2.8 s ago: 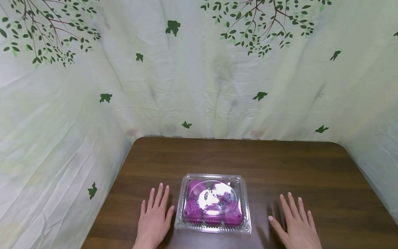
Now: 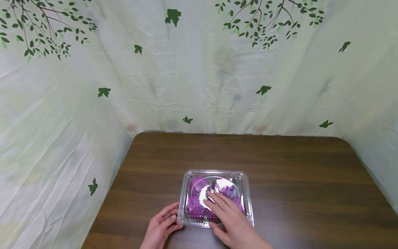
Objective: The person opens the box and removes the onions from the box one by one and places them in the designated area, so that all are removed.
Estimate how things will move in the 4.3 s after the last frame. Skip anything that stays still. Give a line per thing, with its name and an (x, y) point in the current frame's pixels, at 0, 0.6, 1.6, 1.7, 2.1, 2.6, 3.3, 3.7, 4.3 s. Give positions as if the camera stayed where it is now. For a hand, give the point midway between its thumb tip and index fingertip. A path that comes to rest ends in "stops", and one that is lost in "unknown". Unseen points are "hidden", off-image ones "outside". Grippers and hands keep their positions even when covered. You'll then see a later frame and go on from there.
right hand: (200, 211) (183, 216) (175, 221) (175, 220) (175, 221) (176, 222) (174, 215) (178, 208) (207, 207)

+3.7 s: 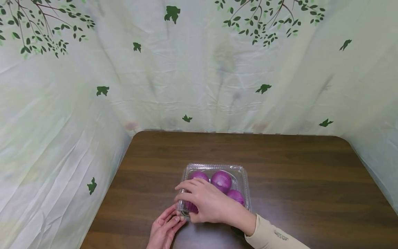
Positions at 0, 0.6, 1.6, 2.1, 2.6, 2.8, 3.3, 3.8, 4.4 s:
clear plastic clamshell box: (215, 192) (213, 192) (214, 192) (214, 191) (214, 190) (214, 189) (213, 190) (213, 184) (212, 183)
left hand: (172, 211) (172, 211) (185, 197) stops
right hand: (177, 207) (207, 206) (211, 209) (218, 207) (224, 199) (229, 198) (235, 191) (242, 153) (234, 163)

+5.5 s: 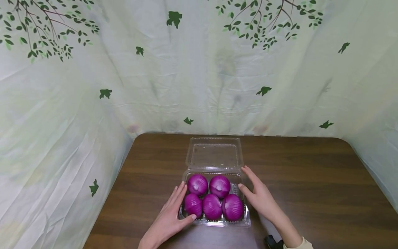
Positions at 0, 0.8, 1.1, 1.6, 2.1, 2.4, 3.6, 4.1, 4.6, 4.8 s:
purple onion: (233, 207) (233, 207) (233, 207) (232, 205) (233, 202) (234, 200) (238, 198) (245, 196) (251, 195) (255, 194)
right hand: (234, 176) (225, 204) (225, 205) (223, 205) (223, 203) (224, 201) (230, 199) (236, 198) (242, 195) (246, 194)

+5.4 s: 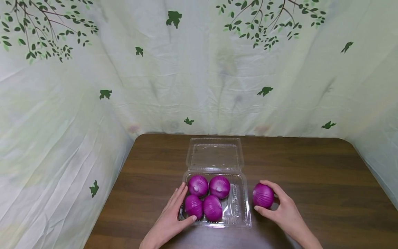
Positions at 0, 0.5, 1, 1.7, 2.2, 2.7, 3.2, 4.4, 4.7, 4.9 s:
purple onion: (263, 196) (267, 195) (270, 193) (269, 189) stops
right hand: (252, 194) (257, 194) (257, 192) (259, 187) (259, 182) (262, 185) (261, 183) (224, 188) (218, 185) (216, 183)

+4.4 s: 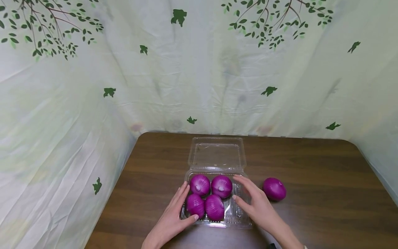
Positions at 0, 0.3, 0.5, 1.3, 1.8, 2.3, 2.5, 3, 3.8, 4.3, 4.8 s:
purple onion: (221, 186) (221, 186) (221, 186) (221, 188) (221, 191) (220, 191) (221, 188) (224, 185) (240, 183) (253, 180) (261, 179)
right hand: (227, 187) (221, 185) (219, 182) (213, 182) (212, 184) (211, 184) (212, 182) (217, 179) (235, 178) (247, 176) (255, 177)

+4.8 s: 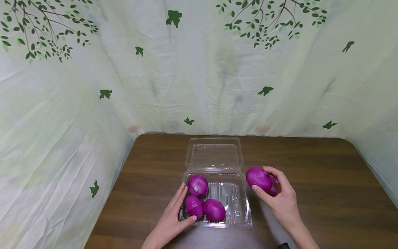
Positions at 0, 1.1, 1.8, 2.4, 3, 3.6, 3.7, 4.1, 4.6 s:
purple onion: (259, 179) (286, 178) (296, 183) (295, 185) (293, 188) stops
right hand: (252, 177) (279, 178) (289, 179) (286, 182) (286, 184) (284, 182) (281, 183) (266, 186) (248, 194)

